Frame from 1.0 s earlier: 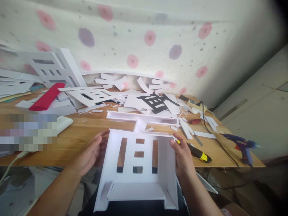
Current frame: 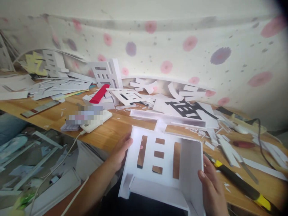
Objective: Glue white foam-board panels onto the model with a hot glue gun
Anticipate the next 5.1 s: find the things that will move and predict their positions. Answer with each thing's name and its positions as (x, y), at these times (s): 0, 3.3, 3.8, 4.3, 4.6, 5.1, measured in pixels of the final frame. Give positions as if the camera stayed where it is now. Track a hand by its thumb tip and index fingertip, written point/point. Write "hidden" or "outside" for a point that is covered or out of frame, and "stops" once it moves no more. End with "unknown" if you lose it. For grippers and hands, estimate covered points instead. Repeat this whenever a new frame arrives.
white foam-board character model: (158, 161) hidden hidden (154, 168) (157, 171) (162, 173)
right hand: (199, 168)/(200, 156) (282, 190)/(277, 185) (242, 189)/(246, 172) outside/(244, 209) (178, 214)/(182, 176) (206, 205)/(208, 188)

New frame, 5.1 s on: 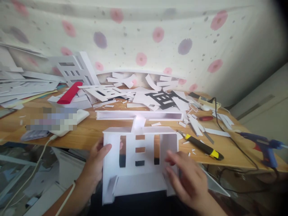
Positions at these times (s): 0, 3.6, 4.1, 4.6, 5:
white foam-board character model: (140, 155) (138, 158) (136, 158) (136, 155) (133, 146)
long white foam strip: (217, 133) (218, 140) (158, 136) (197, 133) (210, 132)
left hand: (115, 145)/(112, 138) (111, 138)/(116, 129) (111, 139)/(116, 132) (109, 137)/(112, 130) (107, 132)/(108, 127)
right hand: (170, 166)/(167, 152) (205, 141)/(216, 132) (155, 139)/(154, 133) (187, 132)/(191, 123) (214, 128)/(209, 122)

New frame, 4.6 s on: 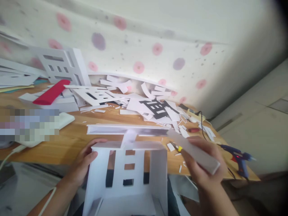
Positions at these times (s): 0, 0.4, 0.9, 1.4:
white foam-board character model: (129, 171) (126, 160) (128, 165) hidden
long white foam strip: (194, 152) (198, 145) hidden hidden
narrow white foam offcut: hidden hidden (170, 112) (185, 112)
left hand: (99, 150)/(103, 141) (97, 144)/(98, 137) (99, 143)/(102, 140) unknown
right hand: (185, 149)/(189, 141) (201, 141)/(197, 135) (170, 118)/(173, 116) (185, 119)/(184, 119)

